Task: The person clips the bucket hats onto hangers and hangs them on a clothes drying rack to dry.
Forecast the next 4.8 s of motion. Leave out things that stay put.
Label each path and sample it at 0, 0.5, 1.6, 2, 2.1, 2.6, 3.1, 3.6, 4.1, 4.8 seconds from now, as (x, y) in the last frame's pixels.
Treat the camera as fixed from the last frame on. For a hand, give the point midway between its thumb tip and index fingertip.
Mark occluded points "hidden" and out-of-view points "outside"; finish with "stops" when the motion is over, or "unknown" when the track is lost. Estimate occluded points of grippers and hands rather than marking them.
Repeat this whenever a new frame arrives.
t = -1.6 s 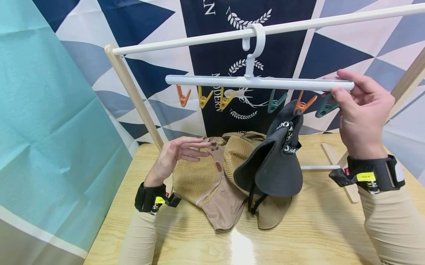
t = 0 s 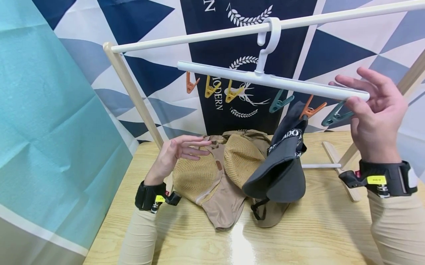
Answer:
left hand: (197, 140) (199, 141) (200, 141) (202, 141) (202, 141) (203, 129) (206, 130) (214, 136) (223, 140) (232, 150)
right hand: (355, 83) (349, 95) (353, 111) (354, 111) (350, 111) (343, 109) stops

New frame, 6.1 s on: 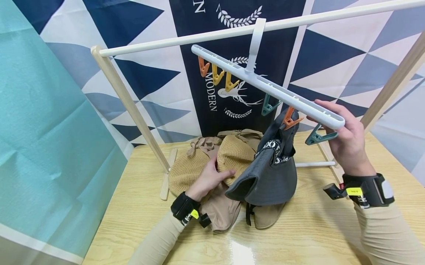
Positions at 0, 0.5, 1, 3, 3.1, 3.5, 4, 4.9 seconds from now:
tan woven bucket hat with bow: (237, 160) (236, 159) (235, 158) (235, 158) (235, 158) (234, 158) (235, 158) (232, 147)
left hand: (238, 164) (233, 163) (231, 160) (229, 160) (229, 160) (229, 160) (230, 160) (224, 155)

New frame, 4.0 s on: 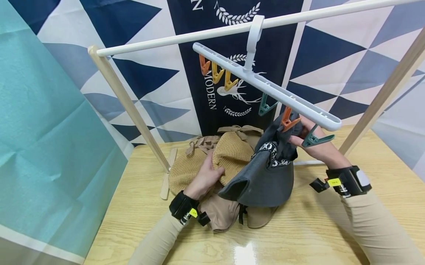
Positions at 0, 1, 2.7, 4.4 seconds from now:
tan woven bucket hat with bow: (234, 157) (231, 146) (217, 138) (197, 126)
left hand: (229, 158) (224, 153) (194, 140) (171, 131)

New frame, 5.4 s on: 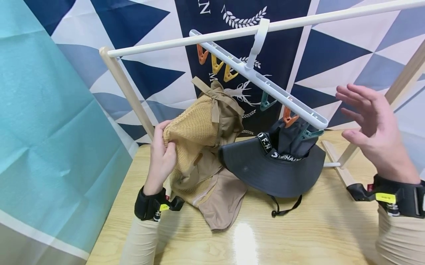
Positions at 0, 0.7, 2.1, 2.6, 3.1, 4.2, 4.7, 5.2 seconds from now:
tan woven bucket hat with bow: (206, 125) (207, 126) (208, 126) (211, 127) (213, 128) (216, 127) (222, 124) (231, 121)
left hand: (180, 130) (182, 131) (183, 131) (186, 131) (189, 131) (193, 128) (198, 121) (207, 114)
right hand: (350, 108) (298, 117) (305, 75) (297, 84) (299, 89) (304, 98) (299, 101) (297, 103)

